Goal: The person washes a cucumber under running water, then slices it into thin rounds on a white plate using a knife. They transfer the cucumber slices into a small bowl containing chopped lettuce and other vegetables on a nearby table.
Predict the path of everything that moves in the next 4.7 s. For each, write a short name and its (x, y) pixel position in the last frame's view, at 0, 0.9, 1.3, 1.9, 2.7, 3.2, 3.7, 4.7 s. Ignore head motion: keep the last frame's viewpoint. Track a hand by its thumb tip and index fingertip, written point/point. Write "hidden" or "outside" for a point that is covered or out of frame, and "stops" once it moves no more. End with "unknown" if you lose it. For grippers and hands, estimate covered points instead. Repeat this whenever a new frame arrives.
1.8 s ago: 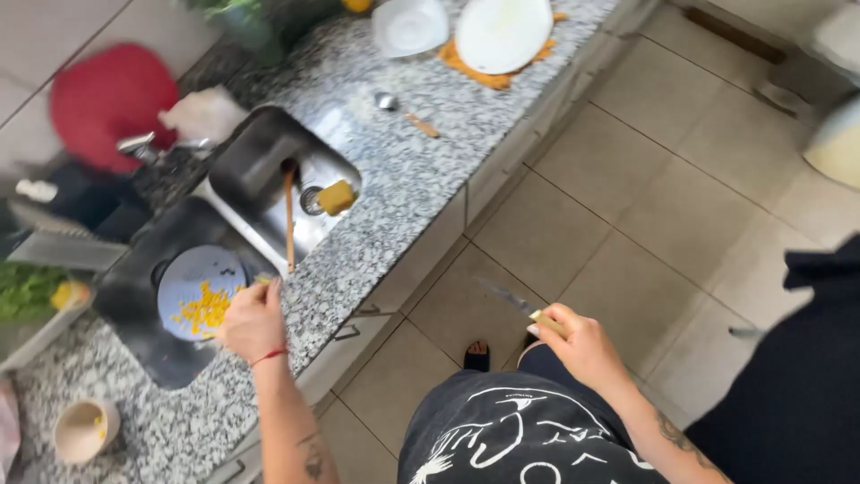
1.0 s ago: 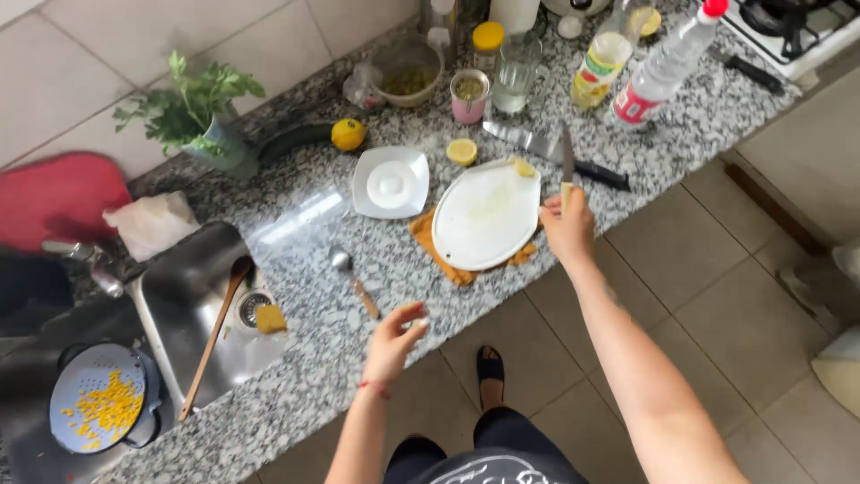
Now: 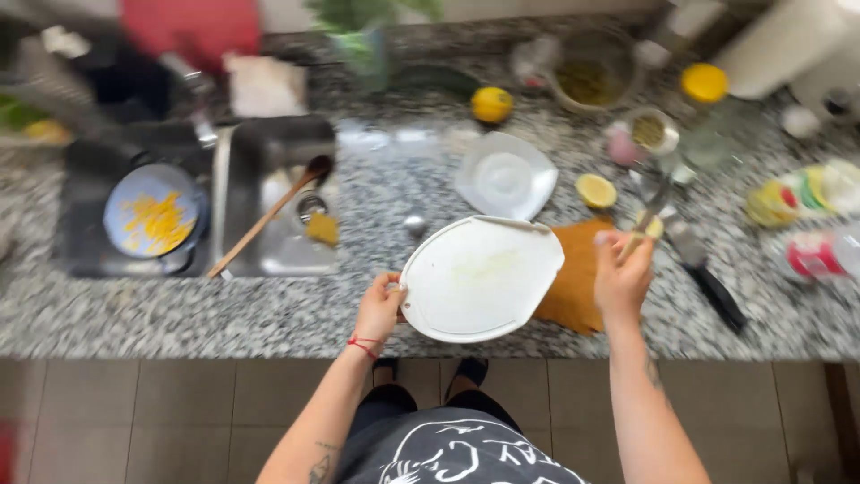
small knife with cream handle: (645, 222) (331, 183) (300, 173) (316, 176) (253, 194) (416, 259) (675, 283) (723, 330)
white oval cutting board: (480, 278) (257, 184) (231, 179) (244, 179) (231, 201) (330, 229) (560, 291) (566, 282)
cucumber: (430, 79) (430, 79) (430, 79) (430, 79) (430, 79) (430, 79) (430, 79) (431, 118)
chrome faucet with lever: (192, 97) (241, 125) (252, 129) (256, 126) (197, 100) stops
left hand: (404, 289)/(404, 282) (233, 85)/(205, 56) (236, 80)/(210, 62) (236, 77)/(211, 60) (176, 114)/(165, 75) (184, 237)/(191, 231) (385, 263)/(389, 254) (419, 136)/(413, 117)
right hand: (601, 238)/(617, 247) (306, 195)/(320, 194) (274, 185)/(290, 186) (290, 189)/(305, 189) (251, 204)/(252, 205) (397, 258)/(400, 260) (639, 296)/(647, 306) (700, 346)/(679, 360)

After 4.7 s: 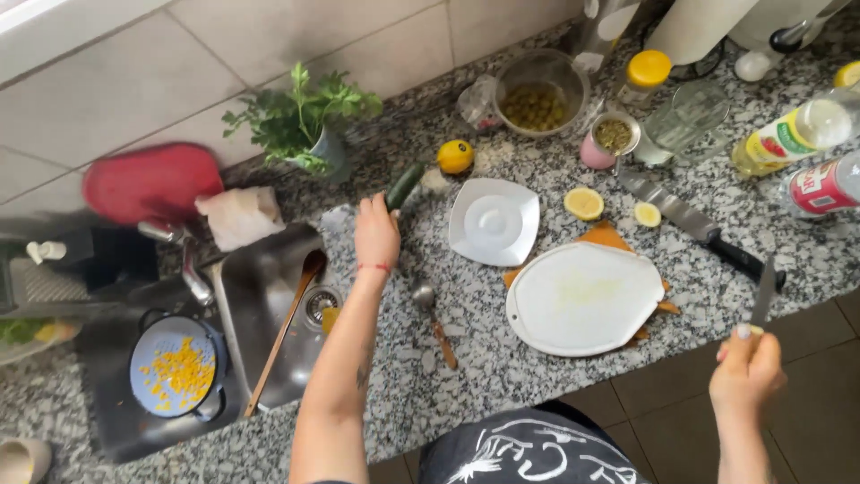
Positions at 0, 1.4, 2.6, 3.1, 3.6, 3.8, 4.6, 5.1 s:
small knife with cream handle: (762, 307) (604, 328) (628, 319) (616, 326) (637, 321) (637, 314) (626, 329) (650, 318)
cucumber: (399, 191) (571, 300) (558, 302) (564, 296) (563, 302) (577, 317) (594, 346) (597, 344)
left hand: (394, 213)/(382, 197) (570, 312)/(576, 299) (568, 322)/(563, 291) (564, 297)/(568, 278) (566, 329)/(566, 288) (578, 344)/(583, 304) (588, 363)/(601, 338) (591, 371)/(599, 328)
right hand: (745, 330)/(730, 348) (612, 364)/(607, 344) (634, 354)/(636, 339) (625, 361)/(625, 343) (645, 357)/(644, 344) (642, 345)/(639, 331) (610, 361)/(642, 359) (621, 359)/(654, 349)

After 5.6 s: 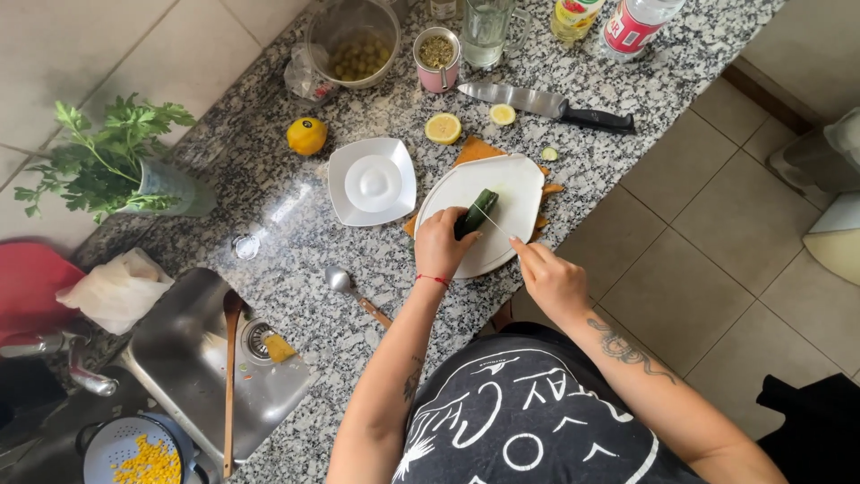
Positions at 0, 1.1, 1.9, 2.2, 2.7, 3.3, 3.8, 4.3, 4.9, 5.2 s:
small knife with cream handle: (500, 229) (490, 224) (517, 200) (524, 209) (521, 209) (522, 203) (497, 215) (310, 264) (128, 343) (117, 347)
cucumber: (473, 216) (470, 215) (439, 248) (448, 243) (453, 251) (451, 227) (454, 222) (286, 310) (126, 391) (113, 395)
chrome faucet with lever: (67, 356) (67, 356) (67, 356) (67, 356) (67, 356) (67, 356) (67, 356) (67, 356) (143, 333) (147, 333)
left hand: (476, 237)/(464, 211) (474, 231)/(460, 210) (453, 267)/(434, 239) (459, 263)/(439, 237) (434, 243)/(429, 215) (466, 249)/(444, 213) (465, 235)/(452, 208) (197, 347)/(194, 337) (83, 311)/(42, 315) (80, 314)/(41, 316)
right hand: (523, 258)/(514, 246) (511, 249)/(500, 236) (535, 224)/(526, 207) (540, 237)/(535, 220) (494, 255)/(516, 244) (530, 226)/(527, 244) (516, 242)/(519, 241) (307, 315)/(327, 297) (138, 394)/(152, 370) (129, 396)/(143, 375)

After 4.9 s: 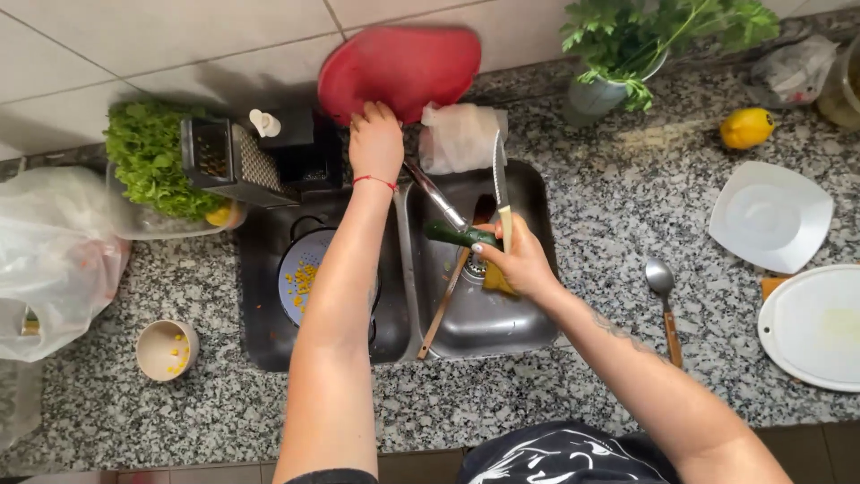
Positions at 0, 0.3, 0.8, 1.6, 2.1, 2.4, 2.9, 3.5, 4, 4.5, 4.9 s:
small knife with cream handle: (503, 199) (502, 197) (586, 230) outside outside outside outside outside outside outside outside
cucumber: (462, 237) (459, 234) (526, 258) (734, 311) outside outside outside outside outside (858, 327) (856, 327)
left hand: (400, 126)/(378, 105) (396, 126)/(377, 106) (402, 171)/(386, 135) (731, 329)/(742, 295) outside outside outside outside outside (851, 338)/outside (846, 338)/outside
right hand: (471, 247)/(499, 238) (472, 246)/(500, 238) (531, 278)/(568, 273) outside outside outside outside outside outside outside outside

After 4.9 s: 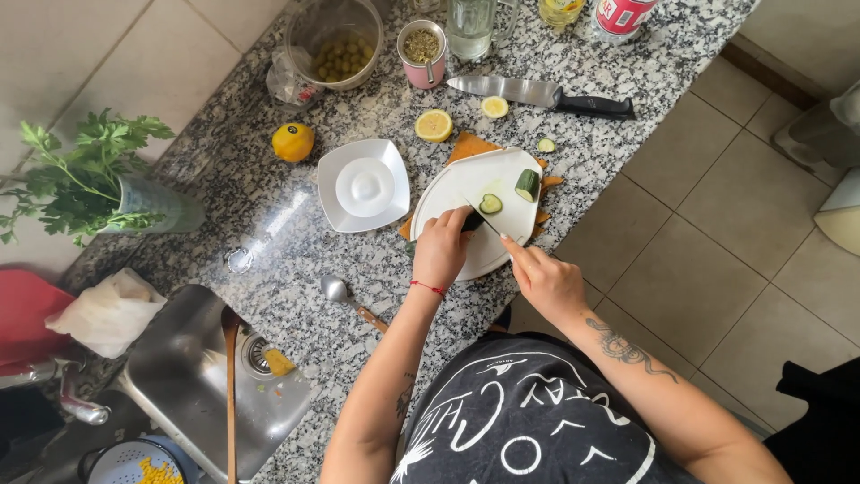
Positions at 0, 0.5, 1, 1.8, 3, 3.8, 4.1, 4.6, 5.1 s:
right hand: (518, 259)/(502, 239) (518, 254)/(505, 242) (502, 251)/(491, 238) (518, 259)/(505, 242) (512, 244)/(501, 230) (497, 243)/(486, 229) (507, 253)/(493, 237) (507, 243)/(496, 232) (512, 258)/(501, 244)

